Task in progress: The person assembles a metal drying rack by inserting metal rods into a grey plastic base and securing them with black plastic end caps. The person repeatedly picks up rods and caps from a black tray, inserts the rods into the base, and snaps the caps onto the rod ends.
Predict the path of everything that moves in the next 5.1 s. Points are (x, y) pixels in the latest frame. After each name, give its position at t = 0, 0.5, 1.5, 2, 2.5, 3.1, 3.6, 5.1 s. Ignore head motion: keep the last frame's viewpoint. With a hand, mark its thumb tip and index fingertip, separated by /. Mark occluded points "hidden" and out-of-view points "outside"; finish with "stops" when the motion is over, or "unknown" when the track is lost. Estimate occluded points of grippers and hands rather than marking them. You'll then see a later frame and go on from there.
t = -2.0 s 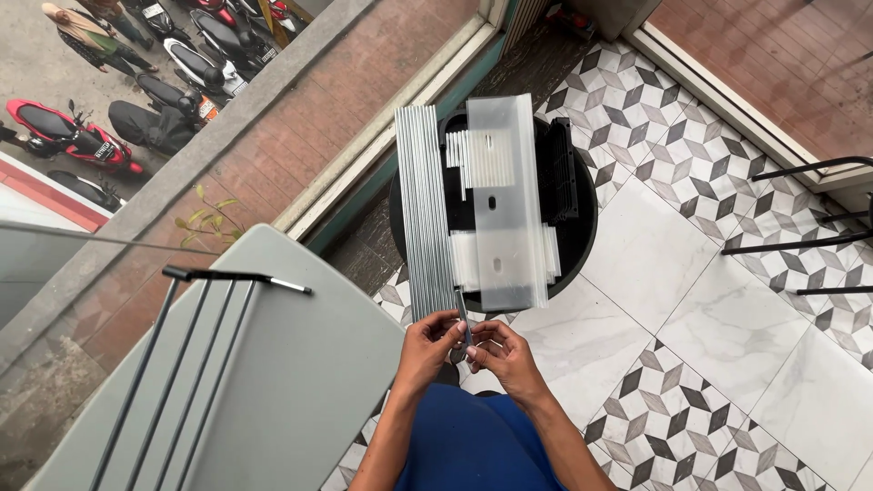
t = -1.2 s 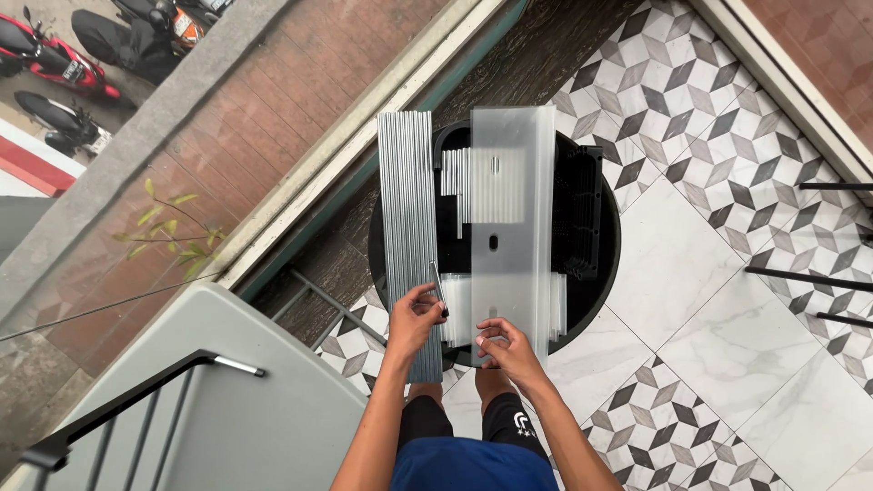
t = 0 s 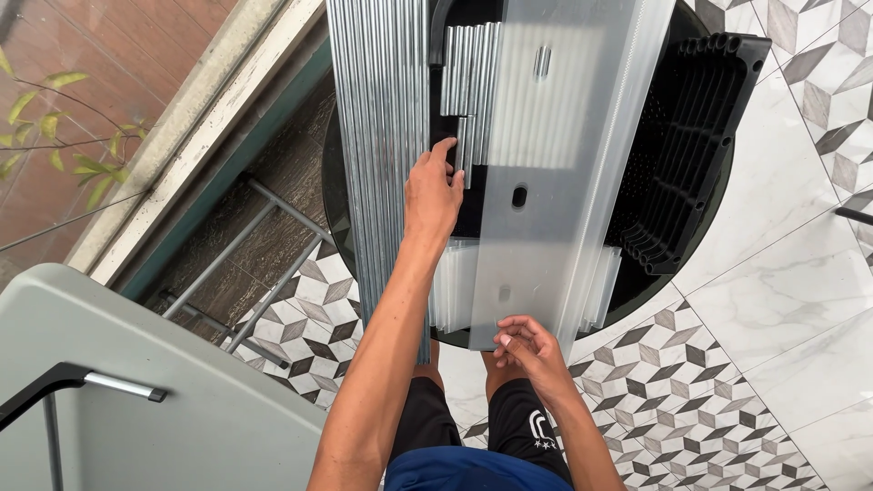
short metal rod with black cap: (461, 146) (463, 146) (433, 268) hidden hidden hidden hidden hidden
left hand: (460, 174)/(450, 139) (461, 174)/(450, 137) outside outside outside outside outside outside
right hand: (504, 335)/(498, 325) (507, 340)/(500, 331) (516, 476)/(505, 453) outside outside outside outside outside

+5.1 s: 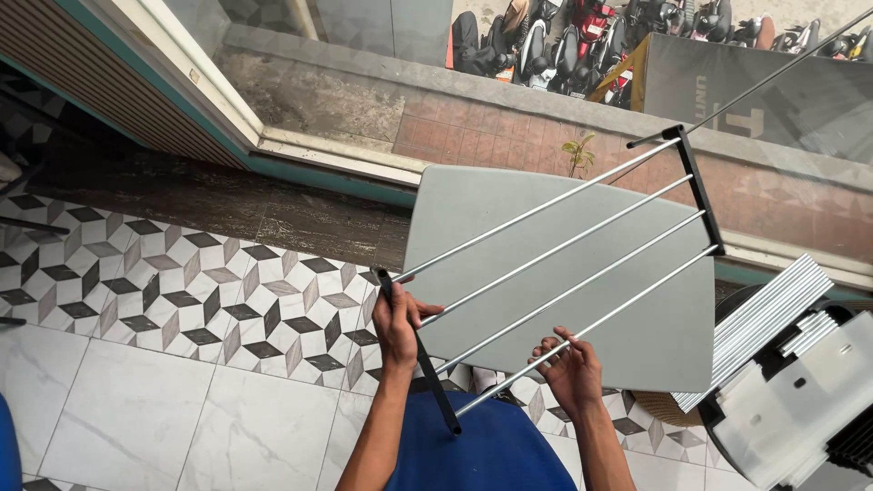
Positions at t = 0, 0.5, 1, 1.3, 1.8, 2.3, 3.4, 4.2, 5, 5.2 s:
four-rod rack shelf with black ends: (552, 273) (588, 261) (637, 257) (640, 272) (532, 261) (490, 227) (507, 216) (517, 213) (548, 232) (551, 230)
short metal rod with black cap: hidden (432, 309) (489, 386) (511, 457) (537, 486) (569, 403) (591, 363) (590, 353) hidden hidden
left hand: (396, 287)/(417, 283) (484, 365)/(488, 339) (483, 397)/(488, 347) (446, 338)/(455, 301) (531, 457)/(539, 447) (595, 409)/(589, 412) (638, 366)/(626, 380) (641, 355)/(631, 376) (594, 371)/(585, 402) (591, 371)/(584, 403)
right hand: (572, 339)/(557, 332) (568, 324)/(547, 299) (609, 336)/(595, 302) (614, 374)/(598, 345) (563, 364)/(547, 348) (553, 316)/(539, 305) (654, 338)/(620, 325) (663, 333)/(632, 323) (699, 339)/(682, 348) (707, 348)/(689, 350)

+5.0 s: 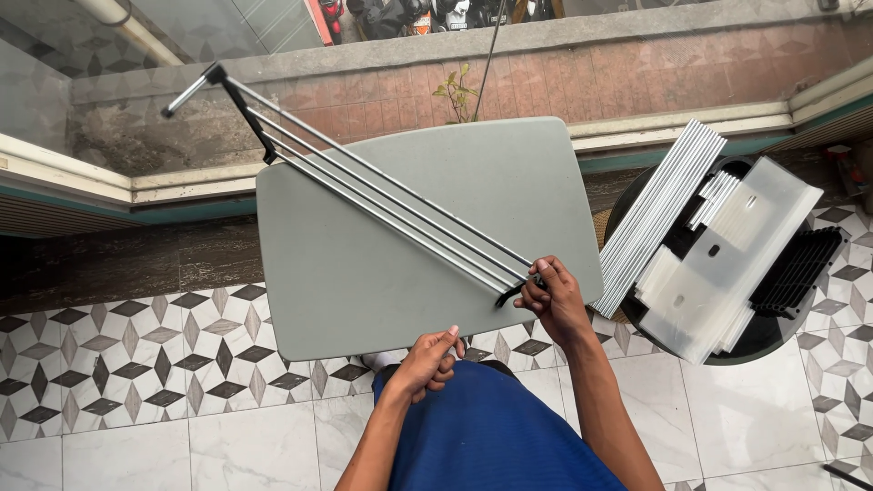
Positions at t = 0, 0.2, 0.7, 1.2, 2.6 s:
four-rod rack shelf with black ends: (382, 202) (385, 199) (427, 229) (426, 225) (413, 224)
left hand: (454, 325)/(455, 357) (452, 326)/(456, 358) (440, 338)/(446, 368) (435, 346)/(442, 373) (456, 353)/(473, 349)
right hand: (544, 260)/(533, 273) (554, 266)/(543, 273) (565, 302)/(584, 283) (562, 309)/(581, 288) (475, 399)/(470, 386)

